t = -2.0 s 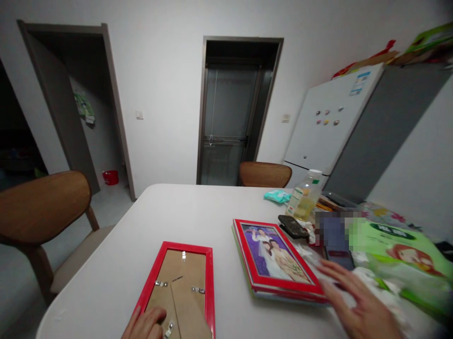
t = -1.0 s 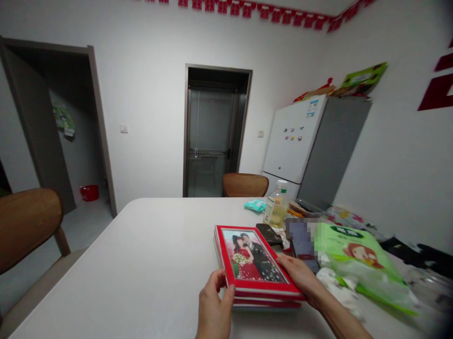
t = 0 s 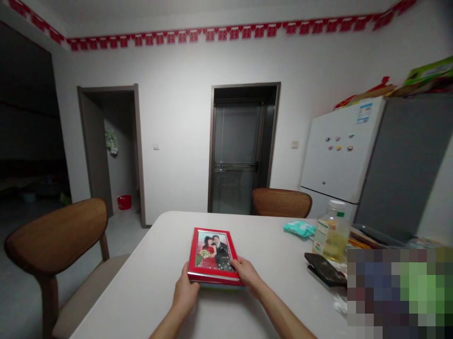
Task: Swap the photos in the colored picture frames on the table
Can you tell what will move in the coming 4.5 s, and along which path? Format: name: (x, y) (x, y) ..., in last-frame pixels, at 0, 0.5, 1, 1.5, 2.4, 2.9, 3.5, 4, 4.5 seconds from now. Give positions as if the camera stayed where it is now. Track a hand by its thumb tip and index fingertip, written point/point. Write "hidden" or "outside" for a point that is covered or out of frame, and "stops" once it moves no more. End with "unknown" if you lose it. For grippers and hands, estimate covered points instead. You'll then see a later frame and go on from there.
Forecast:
red picture frame: (214, 254) (209, 276) (209, 276) (209, 276) (209, 276) (211, 276) outside outside outside
red picture frame: (215, 281) (210, 254) stops
green picture frame: (215, 287) (207, 309) (207, 309) (207, 309) (207, 309) (207, 309) (207, 309) hidden hidden
photo of couple in red dress and dark suit: (214, 251) (208, 252) (208, 252) (208, 252) (208, 252) (211, 268) hidden hidden hidden
left hand: (195, 284)/(194, 260) (191, 298)/(184, 282) (194, 231)/(203, 265) (217, 240)/(202, 215) (186, 231)/(201, 263) (202, 280)/(206, 282) unknown
right hand: (228, 257)/(225, 259) (225, 277)/(223, 263) (219, 228)/(217, 256) (217, 243)/(221, 214) (215, 234)/(215, 260) (213, 305)/(207, 293) outside/(273, 328) outside/(244, 317) (247, 330)/(240, 309)

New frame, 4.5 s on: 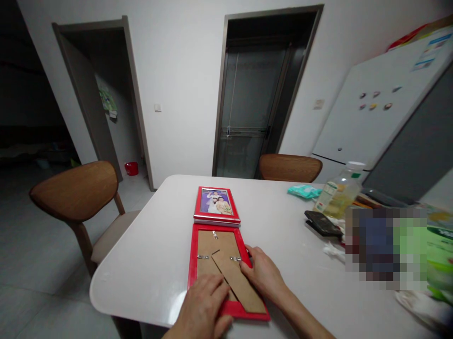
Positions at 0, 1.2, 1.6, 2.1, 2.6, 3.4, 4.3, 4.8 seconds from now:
red picture frame: (222, 267) (216, 266) (218, 266) (219, 269) (220, 269) (227, 271) (229, 282) (234, 280)
brown backing board with stand: (222, 266) (213, 263) (216, 264) (215, 268) (217, 269) (195, 262) (153, 272) (153, 272)
photo of couple in red dress and dark suit: hidden hidden hidden hidden hidden (227, 246) (228, 268) (192, 265)
left hand: (230, 319)/(230, 288) (202, 324)/(201, 308) (201, 323)/(201, 308) (202, 325)/(201, 306) (202, 323)/(201, 306) (179, 261)/(183, 254) (253, 326)/(242, 269) (174, 277)/(170, 252)
right hand: (245, 260)/(240, 247) (218, 293)/(212, 295) (201, 259)/(199, 263) (211, 240)/(209, 243) (215, 246)/(213, 241) (216, 264)/(214, 249) (250, 261)/(252, 236) (258, 266)/(256, 250)

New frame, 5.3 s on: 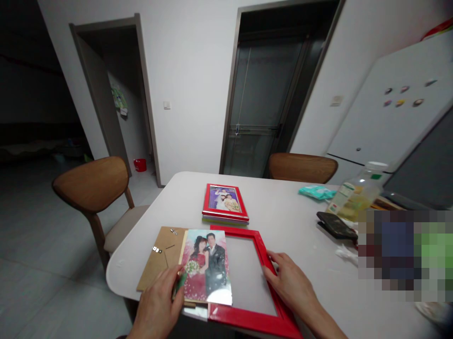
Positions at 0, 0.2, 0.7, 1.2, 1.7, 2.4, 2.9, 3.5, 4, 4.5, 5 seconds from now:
red picture frame: (244, 273) (241, 267) (241, 267) (241, 267) (241, 267) (241, 267) (241, 267) (241, 267) (241, 267) (241, 267) (238, 261)
brown backing board with stand: (165, 258) (165, 258) (165, 258) (165, 258) (165, 258) (169, 259) (235, 272) (238, 262) stops
photo of couple in red dress and dark suit: (206, 266) (206, 264) (206, 242) (255, 278) (243, 268) (242, 269) (242, 269) hidden hidden hidden hidden
left hand: (180, 286)/(183, 267) (192, 294)/(199, 268) (197, 267)/(202, 245) (224, 293)/(222, 261) (233, 311)/(239, 284) (152, 301)/(158, 278) (225, 316)/(232, 289) (229, 297)/(236, 280) unknown
right hand: (265, 263)/(263, 252) (241, 260)/(238, 243) (226, 241)/(227, 231) (264, 253)/(264, 237) (253, 249)/(250, 240) (173, 296)/(174, 270) (263, 307)/(250, 278) (260, 295)/(251, 277) (254, 265)/(249, 254) (255, 266)/(251, 256) (258, 268)/(253, 256)

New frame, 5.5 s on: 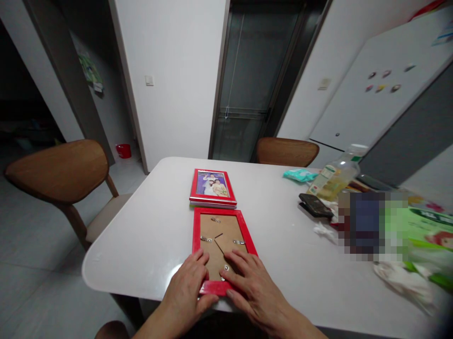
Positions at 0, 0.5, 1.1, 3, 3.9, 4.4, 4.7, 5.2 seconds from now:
red picture frame: (223, 247) (222, 248) (223, 248) (290, 248) (286, 240) (291, 242) stops
red picture frame: (212, 186) (212, 186) (212, 186) (212, 186) (212, 186) (209, 191) (208, 209) (227, 258)
photo of couple in red dress and dark suit: hidden hidden hidden (292, 248) (285, 237) (291, 240) stops
purple wedding photo: (212, 185) (212, 185) (212, 185) (212, 185) (212, 185) (210, 190) (209, 207) hidden
left hand: (216, 298)/(210, 285) (211, 298)/(209, 286) (209, 296)/(209, 283) (289, 296)/(257, 239) (251, 249)/(239, 224) (199, 210)/(200, 209) (202, 225)/(200, 218) (246, 312)/(257, 296)
right hand: (231, 291)/(219, 274) (232, 301)/(220, 278) (203, 242)/(200, 244) (291, 236)/(286, 223) (282, 219)/(281, 214) (216, 211)/(212, 205) (219, 228)/(219, 209) (253, 243)/(255, 224)

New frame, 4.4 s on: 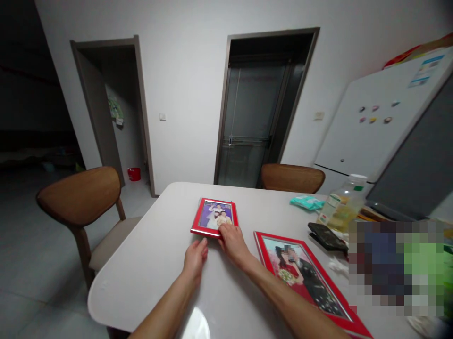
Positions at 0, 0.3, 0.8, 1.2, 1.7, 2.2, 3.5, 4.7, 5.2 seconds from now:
red picture frame: (215, 218) (214, 237) (233, 292) (222, 286) (220, 286) (219, 287) (220, 287) (227, 291) (230, 291)
brown backing board with stand: hidden hidden (233, 291) (222, 285) (220, 284) (218, 284) (217, 286) (182, 272) (159, 282)
purple wedding photo: (216, 217) (214, 235) hidden hidden hidden hidden hidden (226, 290) (230, 288)
left hand: (205, 237)/(206, 236) (207, 253)/(206, 246) outside/(265, 338) outside/(222, 316) outside/(210, 327) outside/(210, 328) outside/(209, 325) (163, 276)/(160, 261) (144, 284)/(143, 267)
right hand: (222, 239)/(217, 233) (224, 257)/(224, 237) (258, 275)/(261, 255) (249, 287)/(243, 266) (239, 273)/(233, 269) (224, 318)/(213, 313) (212, 258)/(209, 253) (234, 275)/(233, 260) (250, 275)/(248, 252)

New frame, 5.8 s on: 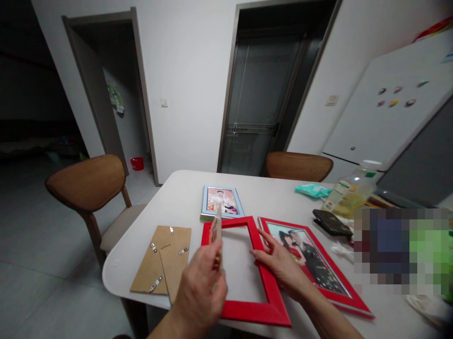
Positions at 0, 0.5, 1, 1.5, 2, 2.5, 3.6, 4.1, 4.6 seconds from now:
brown backing board with stand: (163, 260) (163, 260) (163, 260) (163, 260) (163, 260) (163, 260) (165, 261) (168, 253) (229, 261)
purple wedding photo: (217, 237) (192, 259) (195, 259) (183, 229) (239, 264) (236, 261) (231, 261) (231, 261) hidden
left hand: (216, 273)/(220, 244) (169, 278)/(167, 256) (185, 299)/(195, 269) (171, 250)/(175, 236) (211, 275)/(206, 251) (212, 308)/(220, 280) (161, 301)/(165, 271) (161, 294)/(161, 270) (219, 298)/(223, 283)
right hand: (253, 248)/(255, 228) (256, 254)/(255, 239) (254, 256)/(252, 249) (227, 264)/(221, 252) (253, 245)/(246, 233) (245, 241)/(236, 234) (207, 267)/(205, 253) (190, 290)/(181, 259) (253, 290)/(242, 270)

